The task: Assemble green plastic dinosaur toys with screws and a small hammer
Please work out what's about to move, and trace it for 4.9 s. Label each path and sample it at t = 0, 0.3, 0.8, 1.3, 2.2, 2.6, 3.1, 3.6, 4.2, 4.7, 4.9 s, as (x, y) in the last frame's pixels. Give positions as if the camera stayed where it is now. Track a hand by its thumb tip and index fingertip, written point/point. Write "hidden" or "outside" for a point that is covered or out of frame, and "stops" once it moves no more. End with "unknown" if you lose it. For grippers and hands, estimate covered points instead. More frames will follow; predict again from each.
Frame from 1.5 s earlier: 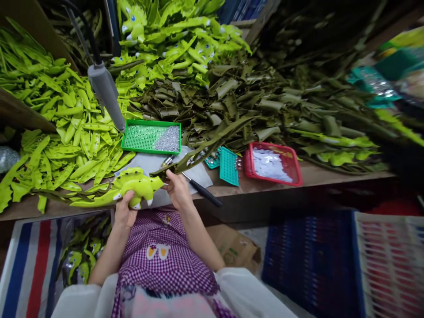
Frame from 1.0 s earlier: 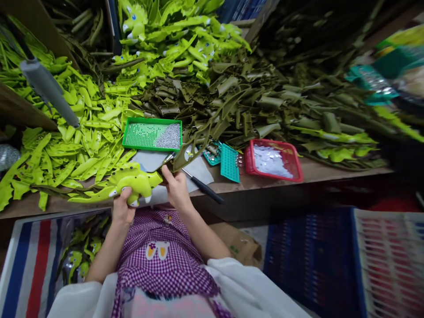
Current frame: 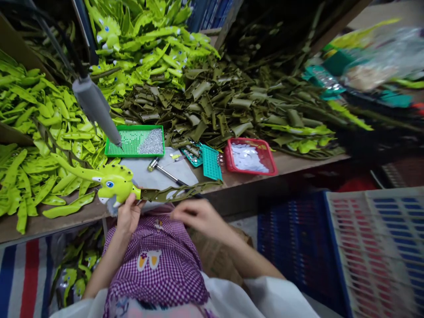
gray electric screwdriver: (97, 108) (97, 108) (97, 108) (97, 108) (97, 108) (97, 108) (97, 108) (91, 109) (119, 105) (122, 108) (121, 109)
short olive plastic cover: hidden hidden hidden (138, 173) (134, 196) (136, 200) (142, 201) (139, 200) (140, 198) (136, 195) (136, 195)
left hand: (136, 192)/(133, 187) (137, 198)/(133, 192) (135, 198)/(132, 196) (135, 199)/(134, 196) (129, 200)/(132, 199) (130, 195)/(133, 201) (129, 196)/(132, 195) (134, 197)/(135, 195) (135, 195)/(139, 193) (132, 192)/(134, 192) (131, 192)/(132, 193)
right hand: (171, 202)/(168, 205) (185, 146)/(181, 143) (142, 184)/(142, 183) (144, 180)/(142, 175) (138, 202)/(133, 196) (140, 206)/(132, 198) (120, 150)/(117, 140) (94, 129)/(93, 119) (114, 116)/(114, 114) (118, 118)/(116, 120) (117, 118)/(116, 120)

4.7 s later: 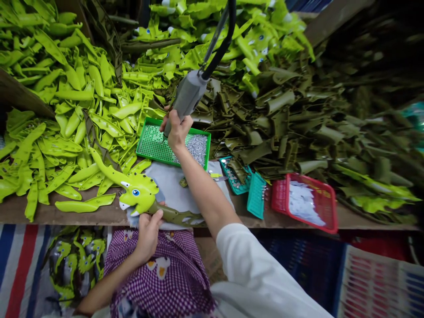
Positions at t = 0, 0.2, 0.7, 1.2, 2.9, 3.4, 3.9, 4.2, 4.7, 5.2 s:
gray electric screwdriver: (185, 100) (183, 100) (205, 91) (195, 97) hidden (210, 101) (199, 93) (195, 94) (310, 125) (247, 211)
left hand: (163, 210)/(162, 207) (162, 209)/(160, 207) (162, 210)/(160, 208) (161, 209)/(159, 206) (159, 211)/(154, 215) (162, 216)/(156, 207) (164, 212)/(158, 204) (164, 211)/(157, 203) (165, 211)/(159, 204) (167, 213)/(161, 204)
right hand: (172, 110)/(163, 110) (170, 111)/(162, 110) (186, 110)/(178, 109) (181, 109)/(173, 108) unknown

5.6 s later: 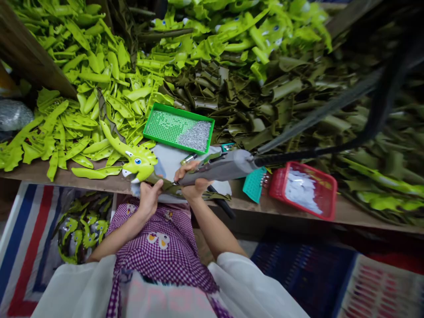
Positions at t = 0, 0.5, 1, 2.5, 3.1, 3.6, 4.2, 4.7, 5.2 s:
gray electric screwdriver: (220, 168) (185, 106) (94, 25) stops
short olive plastic cover: (166, 185) (157, 189) (153, 192) hidden hidden hidden hidden (166, 188) (164, 186)
curved lime plastic piece: (95, 173) (95, 173) (95, 173) (183, 219) (188, 194) (189, 195) (189, 197) (191, 193) (192, 192)
left hand: (165, 180)/(161, 177) (157, 184)/(154, 179) (147, 189)/(147, 190) (156, 194)/(168, 184) (160, 193)/(174, 182) (160, 193)/(173, 182) (160, 190)/(173, 180) (176, 196)/(176, 194) (176, 190)/(174, 189)
right hand: (200, 183)/(179, 166) (194, 160)/(189, 150) (201, 184)/(203, 175) (191, 217)/(193, 211) (195, 201)/(197, 198) (197, 203)/(199, 203) (196, 202)/(197, 201) (205, 197)/(204, 200) (175, 183)/(176, 184)

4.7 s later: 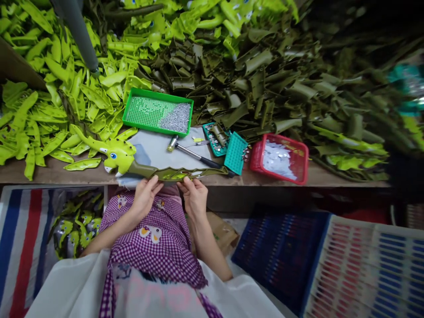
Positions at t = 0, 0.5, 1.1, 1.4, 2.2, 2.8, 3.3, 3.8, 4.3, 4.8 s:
lime and olive dinosaur toy: (120, 156) (120, 157) (120, 156) (122, 156) (103, 158) (100, 161) (100, 161) (116, 158) (111, 140) (115, 137)
short olive plastic cover: (144, 171) (144, 171) (142, 169) (147, 168) (139, 172) (133, 174) (133, 174) (142, 170) (137, 158) (140, 154)
curved lime plastic piece: (172, 176) (173, 174) (173, 173) (174, 172) (162, 176) (162, 176) (162, 176) hidden hidden hidden
curved lime plastic piece: hidden hidden hidden hidden hidden hidden (107, 181) (160, 173) (168, 164) (167, 162)
left hand: (159, 181)/(160, 179) (159, 175)/(158, 175) (158, 174)/(156, 175) (158, 172)/(157, 178) (64, 175)/(62, 170) (49, 155)/(48, 150) (88, 193)/(89, 186) (152, 195)/(151, 185) (154, 170)/(144, 153) (159, 165)/(145, 149)
right hand: (187, 178)/(187, 182) (158, 169)/(160, 170) (157, 169)/(159, 170) (195, 151)/(185, 150) (111, 170)/(109, 174) (112, 195)/(110, 197) (108, 194)/(109, 174) (159, 180)/(159, 169) (168, 167)/(169, 155) (164, 167)/(163, 163)

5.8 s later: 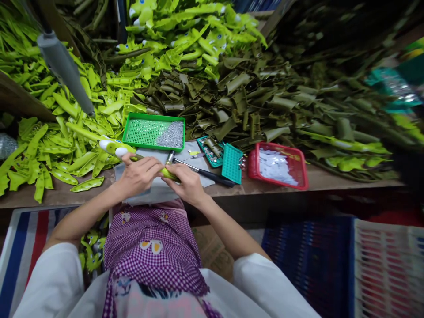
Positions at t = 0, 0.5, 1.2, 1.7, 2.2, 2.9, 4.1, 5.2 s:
lime and olive dinosaur toy: (122, 149) (128, 142) (115, 172) (108, 172) (106, 166) stops
gray electric screwdriver: (65, 71) (65, 71) (65, 71) (110, 103) (151, 94) (159, 91) hidden (175, 88)
short olive plastic cover: (146, 160) (150, 154) (136, 186) (131, 186) (127, 182) stops
curved lime plastic piece: (168, 174) (189, 173) (164, 190) (156, 192) (151, 189) (151, 189) hidden (152, 188)
left hand: (159, 171)/(164, 167) (180, 172)/(189, 168) (154, 192)/(152, 187) (148, 189)/(138, 180) (145, 187)/(131, 179) (146, 188)/(133, 179) (143, 186)/(133, 179) (145, 183)/(130, 176)
right hand: (164, 179)/(162, 170) (187, 179)/(188, 172) (180, 197)/(178, 190) (107, 120)/(110, 110) (137, 98)/(137, 103) (143, 93)/(138, 95) unknown

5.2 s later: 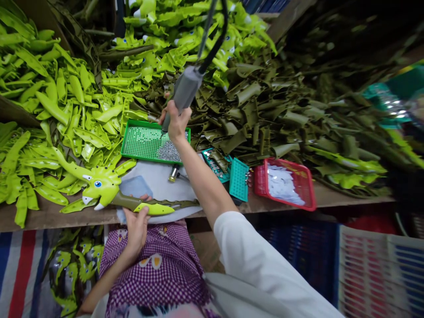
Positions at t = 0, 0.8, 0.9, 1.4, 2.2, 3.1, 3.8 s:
lime and olive dinosaur toy: (103, 185) (105, 185) (104, 185) (101, 189) (96, 290) (98, 262) (104, 271)
gray electric screwdriver: (183, 95) (216, 211) (211, 212) (196, 148) (26, 60) stops
small hammer with black handle: (184, 177) (184, 177) (184, 177) (184, 177) (203, 191) (168, 202) (198, 210)
short olive plastic cover: (127, 202) (127, 202) (127, 202) (126, 206) (127, 263) (120, 233) (117, 237)
curved lime plastic piece: (155, 209) (153, 209) (152, 209) (155, 213) (152, 234) (135, 206) (129, 200)
left hand: (148, 205)/(129, 193) (151, 206)/(131, 193) (151, 206)/(131, 193) (151, 213)/(131, 198) (101, 257)/(103, 247) (100, 241)/(99, 236) (105, 239)/(114, 239)
right hand: (175, 98)/(164, 101) (195, 237)/(175, 206) (192, 237)/(176, 209) (195, 207)/(194, 186) (178, 201)/(180, 194) (170, 212)/(167, 208) (202, 242)/(188, 231)

